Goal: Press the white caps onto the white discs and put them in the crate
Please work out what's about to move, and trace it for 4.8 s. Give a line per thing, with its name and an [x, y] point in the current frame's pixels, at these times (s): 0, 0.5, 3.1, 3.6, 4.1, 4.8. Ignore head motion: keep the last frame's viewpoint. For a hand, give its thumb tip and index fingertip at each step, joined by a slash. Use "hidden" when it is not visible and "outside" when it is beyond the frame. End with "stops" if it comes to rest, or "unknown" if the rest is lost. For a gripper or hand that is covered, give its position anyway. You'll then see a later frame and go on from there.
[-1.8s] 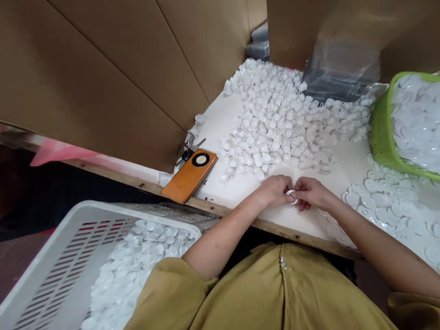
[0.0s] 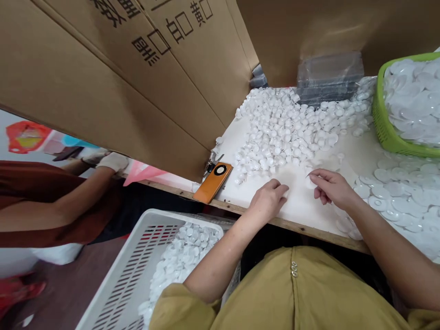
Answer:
white plastic disc: [311, 182] [301, 198] hidden hidden [293, 198] [281, 190]
small white cap: hidden [288, 194] hidden hidden hidden [281, 185]
left hand: [283, 199]/[289, 191] [289, 200]/[291, 192] [293, 207]/[290, 204] [294, 205]/[289, 204] [297, 207]/[293, 196] [283, 195]/[284, 185]
right hand: [307, 178]/[307, 180] [299, 200]/[296, 194] unknown

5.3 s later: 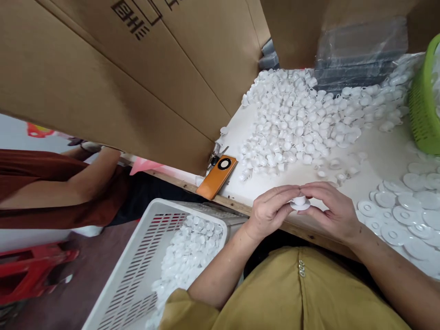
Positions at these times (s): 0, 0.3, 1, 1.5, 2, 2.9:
white plastic disc: [300, 205] [300, 206] [297, 205] [281, 213] hidden hidden
small white cap: [300, 200] [299, 199] [296, 199] [279, 207] hidden hidden
left hand: [296, 206]/[302, 193] [297, 210]/[301, 192] [292, 207]/[297, 196] [269, 211]/[273, 203] [208, 209]/[210, 207] [306, 202]/[305, 192]
right hand: [304, 206]/[300, 194] [303, 207]/[299, 193] [295, 214]/[296, 202] [291, 221]/[288, 206] [308, 194]/[306, 191] [347, 220]/[347, 215]

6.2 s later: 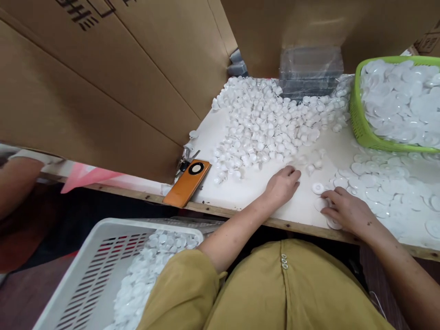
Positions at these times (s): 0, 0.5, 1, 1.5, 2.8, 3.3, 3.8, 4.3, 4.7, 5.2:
white plastic disc: [327, 202] [314, 203] [316, 198] [305, 193] [287, 193] [288, 195] [287, 194] hidden hidden hidden
small white cap: hidden [299, 214] [293, 205] [288, 196] hidden hidden [288, 198] hidden hidden hidden
white plastic disc: hidden hidden hidden hidden hidden hidden hidden [323, 184] [311, 184] [296, 190]
small white cap: hidden hidden [269, 177] [269, 177] [269, 177] [269, 177] [269, 177] [269, 177] [269, 177] [274, 189]
left hand: [297, 183]/[299, 178] [281, 191]/[288, 186] [304, 220]/[304, 216] [287, 203]/[290, 195] [289, 202]/[288, 194] [291, 206]/[287, 197] [292, 204]/[291, 195] [150, 262]/[142, 256] [247, 182]/[247, 185] [276, 198]/[277, 189]
right hand: [326, 207]/[323, 200] [318, 205]/[317, 202] [313, 197]/[313, 200] [301, 194]/[302, 195] [286, 198]/[291, 191] [287, 196]/[293, 194] [288, 193]/[293, 195] [323, 186]/[321, 187] [318, 182]/[316, 184] [293, 192]/[298, 193]

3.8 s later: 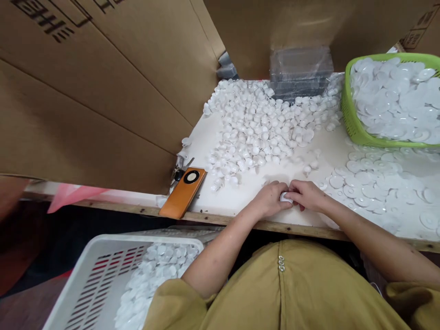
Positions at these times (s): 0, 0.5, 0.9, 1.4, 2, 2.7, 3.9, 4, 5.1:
white plastic disc: hidden [320, 184] [309, 185] [294, 193] [273, 196] [272, 192] hidden hidden hidden
small white cap: [266, 180] [266, 180] [266, 180] [272, 192] hidden hidden hidden hidden hidden
white plastic disc: hidden hidden hidden hidden hidden hidden [309, 185] [309, 185] [278, 197]
left hand: [291, 206]/[289, 197] [149, 277]/[140, 272] [244, 188]/[244, 190] [275, 200]/[275, 191] [275, 203]/[274, 195] [274, 201]/[272, 192] [205, 208]/[210, 194] [220, 196]/[227, 184] [283, 203]/[278, 198]
right hand: [286, 195]/[291, 197] [320, 186]/[318, 186] [315, 183]/[313, 185] [291, 195]/[296, 195] [271, 196]/[276, 191] [272, 195]/[275, 189] [326, 178]/[331, 171] [323, 181]/[327, 174] [273, 196]/[279, 193]

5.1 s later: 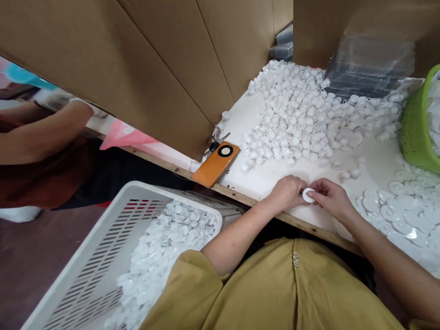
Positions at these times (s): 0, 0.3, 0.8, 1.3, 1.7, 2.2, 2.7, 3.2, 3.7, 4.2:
small white cap: hidden hidden [307, 200] [309, 199] [300, 191] hidden hidden hidden hidden hidden
white plastic disc: hidden hidden hidden hidden hidden [354, 206] [342, 193] [333, 205] [334, 201] [329, 196]
small white cap: hidden hidden hidden hidden hidden hidden hidden [303, 166] [305, 175] [302, 189]
left hand: [311, 202]/[305, 195] [308, 207]/[309, 195] [310, 205]/[304, 196] [308, 203]/[302, 193] [284, 193]/[279, 197] [306, 196]/[312, 190] [177, 220]/[174, 216] [299, 172]/[299, 165] [301, 177]/[311, 168] [301, 196]/[305, 188]
right hand: [306, 191]/[311, 190] [303, 194]/[312, 193] [303, 196]/[310, 192] [305, 197]/[310, 190] [356, 186]/[358, 188] [356, 197]/[362, 194] [340, 192]/[336, 194] [333, 204]/[330, 196] [333, 199]/[332, 196] [326, 196]/[329, 199]

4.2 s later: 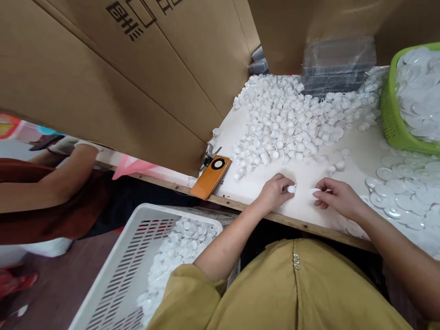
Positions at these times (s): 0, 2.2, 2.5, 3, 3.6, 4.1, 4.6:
white plastic disc: hidden [321, 194] [320, 191] [298, 190] [290, 186] [289, 190] hidden
small white cap: hidden [266, 159] [291, 185] [290, 189] [292, 193] hidden hidden
left hand: [292, 195]/[295, 187] [266, 164]/[270, 157] [290, 188]/[292, 180] [292, 196]/[294, 187] [292, 193]/[290, 189] [293, 197]/[292, 190] [154, 287]/[157, 268]
right hand: [313, 192]/[316, 194] [320, 193]/[322, 189] [320, 190]/[320, 186] [296, 188]/[300, 189] [289, 189]/[294, 184] [285, 191]/[293, 188] [290, 197]/[293, 195]

